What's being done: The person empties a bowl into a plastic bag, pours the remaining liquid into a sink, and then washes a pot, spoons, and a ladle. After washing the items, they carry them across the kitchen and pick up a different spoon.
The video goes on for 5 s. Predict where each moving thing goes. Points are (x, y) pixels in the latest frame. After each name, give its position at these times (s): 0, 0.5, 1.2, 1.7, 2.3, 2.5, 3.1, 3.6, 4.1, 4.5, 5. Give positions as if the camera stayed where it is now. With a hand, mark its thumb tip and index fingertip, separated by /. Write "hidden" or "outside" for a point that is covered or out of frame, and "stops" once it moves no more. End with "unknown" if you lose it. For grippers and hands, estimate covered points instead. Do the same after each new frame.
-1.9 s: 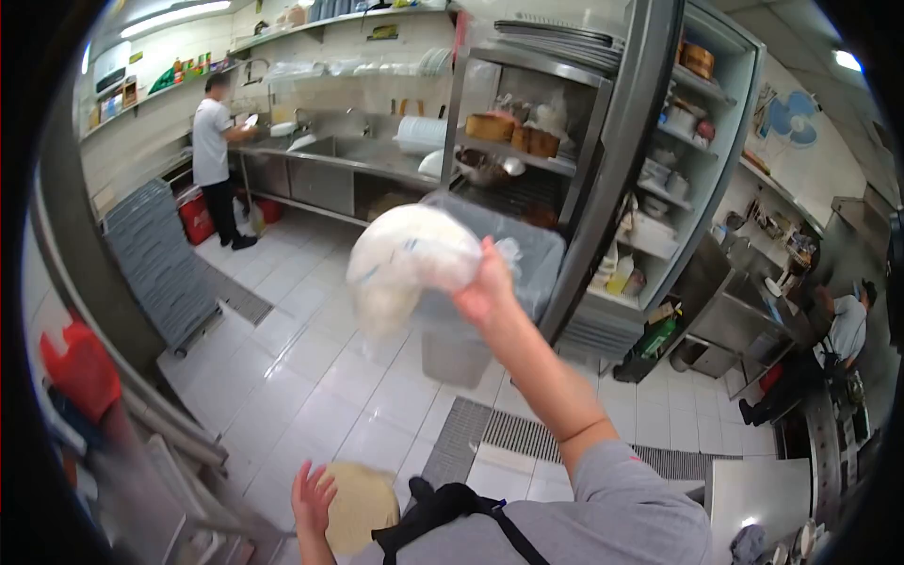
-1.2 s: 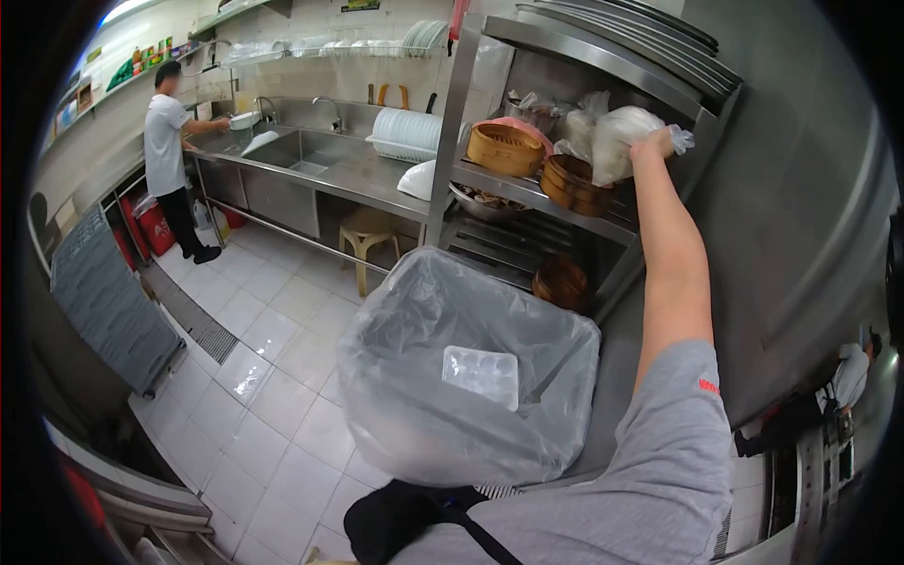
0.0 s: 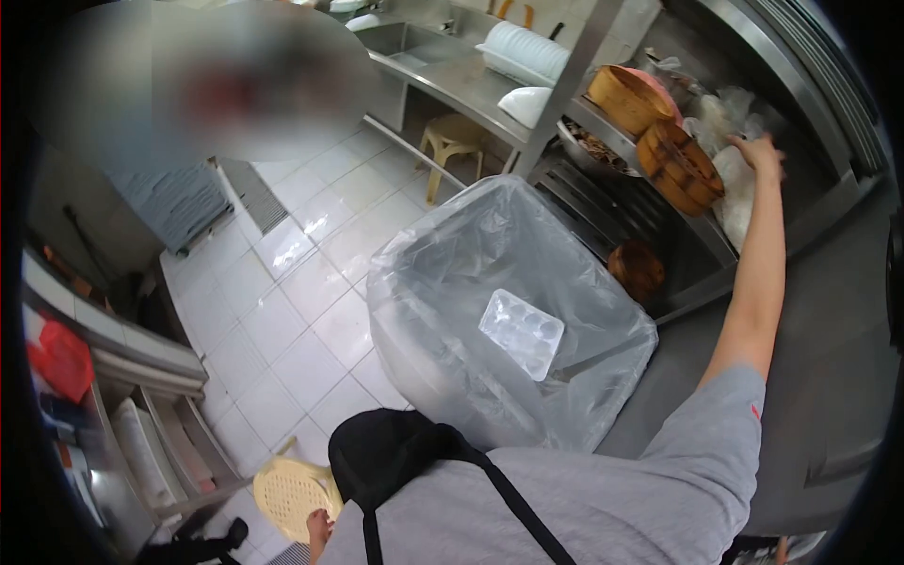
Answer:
left hand: (321, 507)/(323, 507) (325, 556)/(327, 556) outside outside outside outside unknown
right hand: (735, 136)/(767, 130) (502, 37)/(511, 16) unknown

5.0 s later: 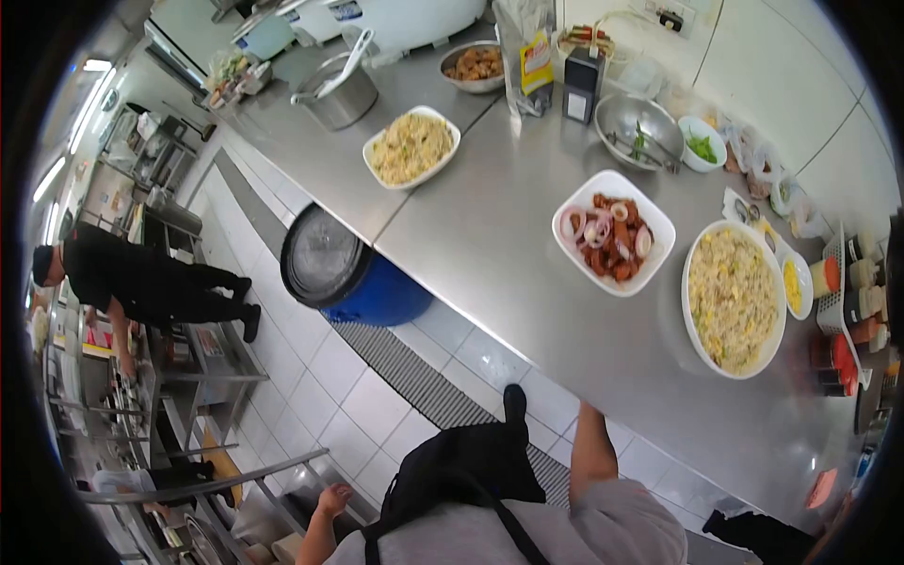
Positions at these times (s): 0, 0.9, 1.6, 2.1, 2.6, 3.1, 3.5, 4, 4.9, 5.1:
white round bowl: (595, 384) (580, 485) outside outside hidden hidden hidden hidden hidden hidden
clear plastic bag: (596, 386) (588, 488) outside outside hidden hidden hidden hidden hidden hidden
left hand: (349, 490)/(344, 485) (463, 409)/(473, 394) outside outside unknown
right hand: (608, 360)/(595, 358) (572, 509)/(578, 498) outside outside unknown

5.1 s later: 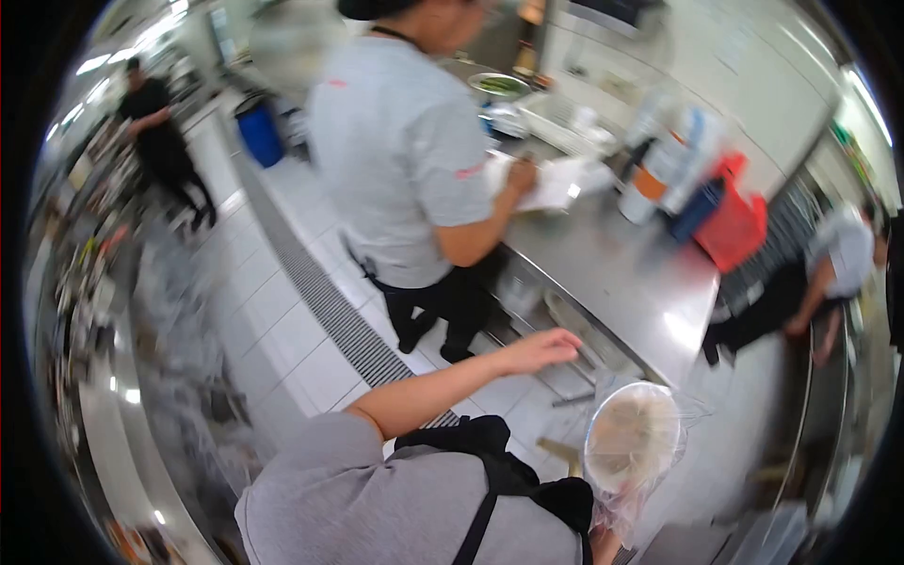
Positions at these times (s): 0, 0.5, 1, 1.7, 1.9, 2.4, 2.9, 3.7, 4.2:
white round bowl: (633, 438) (545, 412) (551, 396) (565, 379) (586, 375) (669, 384) (761, 312) (825, 330) (850, 389)
clear plastic bag: (636, 449) (558, 414) (564, 396) (599, 402) (619, 398) (691, 398) (785, 315) (838, 330) (857, 393)
left hand: (572, 353)/(579, 342) (510, 401)/(529, 398) (498, 378)/(520, 377) (545, 347)/(568, 354) (567, 346)/(584, 355) (670, 346)/(680, 354) (745, 306)/(758, 313) (815, 317)/(822, 325) (843, 371)/(843, 384)
right hand: (622, 485)/(627, 473) (581, 445)/(578, 432) (581, 434)/(580, 427) (598, 426)/(600, 394) (622, 417)/(618, 390) (692, 409)/(703, 387) (791, 321)/(795, 296) (845, 333)/(849, 317) (866, 394)/(870, 384)

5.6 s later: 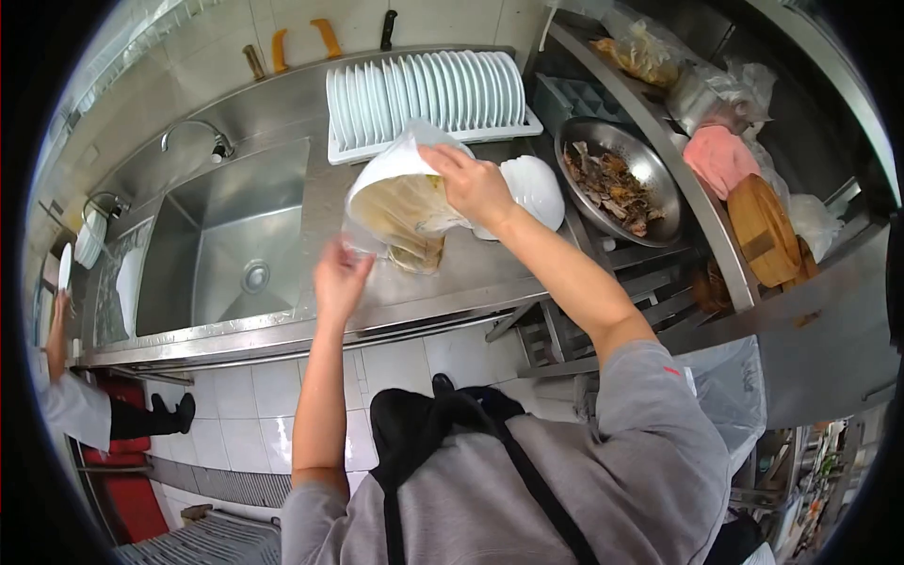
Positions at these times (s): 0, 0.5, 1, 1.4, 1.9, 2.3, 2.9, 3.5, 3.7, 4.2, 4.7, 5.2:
white round bowl: (407, 194) (442, 134) (408, 187) (394, 200) (394, 200) (394, 200) (394, 200) (394, 200) (394, 200) (394, 200) (394, 200) (247, 221)
clear plastic bag: (407, 212) (395, 217) (327, 229) (308, 211) (334, 197) (386, 215) (531, 207) (483, 248) (481, 248) (549, 128) hidden hidden
left hand: (386, 265)/(354, 242) (408, 183)/(350, 132) (286, 224)/(279, 206) (274, 183)/(276, 176) (339, 186)/(346, 175) (384, 189)/(390, 174) (492, 182)/(509, 163) (452, 212)/(469, 204) (466, 221)/(481, 210) (499, 131)/(504, 101) (280, 242)/(269, 230) (208, 474)/(202, 473)
right hand: (452, 169)/(427, 145) (496, 115)/(489, 93) (444, 181)/(437, 172) (375, 213)/(384, 163) (259, 109)/(289, 39) (437, 160)/(429, 151) (445, 204)/(413, 213) (495, 204)/(464, 192) (502, 236)/(478, 207) (569, 116)/(572, 104) (463, 184)/(461, 187) (299, 219)/(294, 214)

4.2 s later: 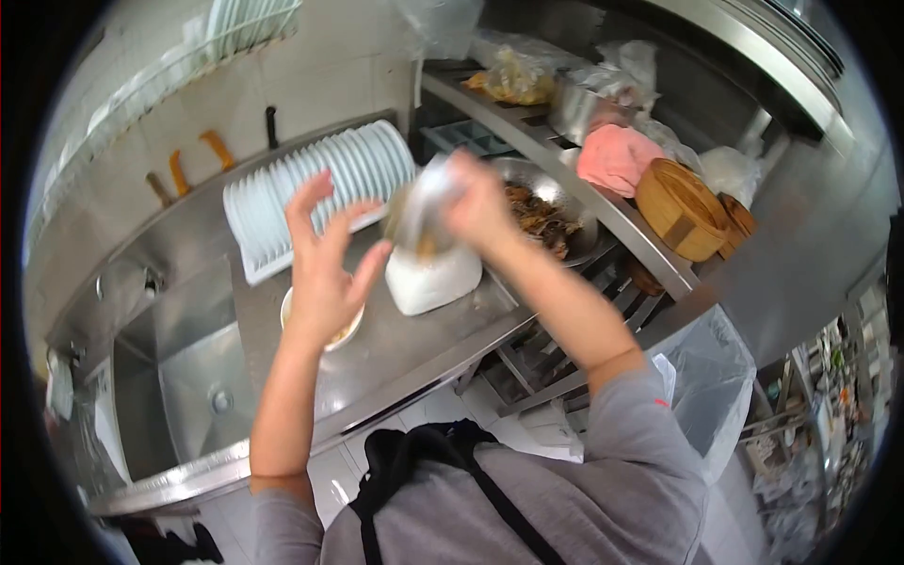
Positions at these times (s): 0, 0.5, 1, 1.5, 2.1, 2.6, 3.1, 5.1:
white round bowl: (322, 319) (322, 319) (193, 365) hidden hidden hidden hidden hidden
left hand: (371, 244)/(365, 215) (226, 381)/(214, 373) outside unknown
right hand: (440, 192)/(439, 179) (372, 275)/(373, 276) (237, 350)/(232, 344) (93, 446)/(95, 446) unknown

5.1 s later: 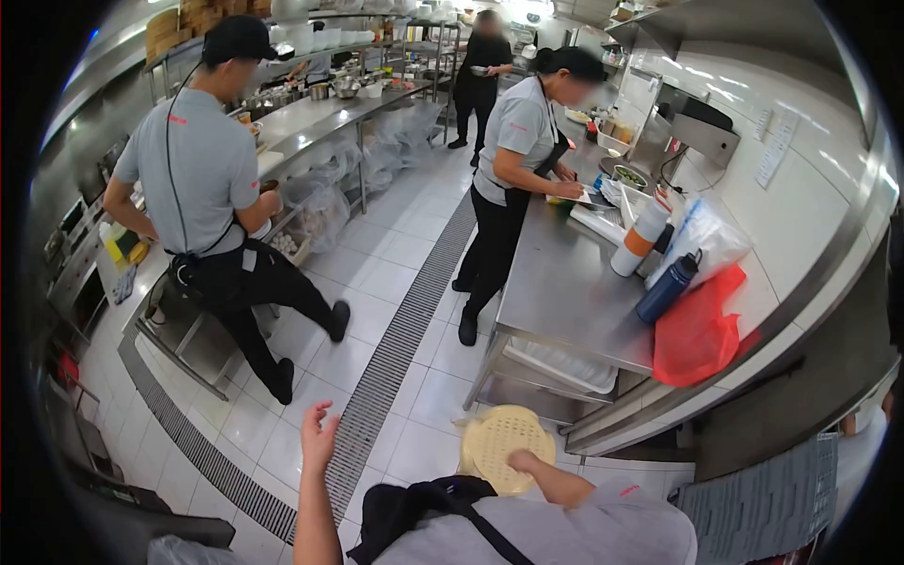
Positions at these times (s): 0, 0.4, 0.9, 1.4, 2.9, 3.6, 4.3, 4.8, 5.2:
yellow plastic stool: (507, 448) (514, 410) (514, 410) hidden hidden hidden hidden hidden hidden
left hand: (336, 414)/(329, 402) (319, 289)/(317, 283) (435, 179)/(435, 174) (418, 110)/(416, 109) (437, 105)/(436, 104) (466, 105)/(467, 105) (478, 114)/(480, 115) (502, 123)/(503, 124) (520, 128)/(522, 130)
right hand: (507, 465)/(509, 461) (407, 335)/(408, 332) (447, 259)/(450, 261) (431, 143)/(433, 146) (478, 159)/(481, 162) (497, 152)/(498, 155) (553, 134)/(558, 135) (568, 138)/(571, 141) (570, 139)/(573, 141)

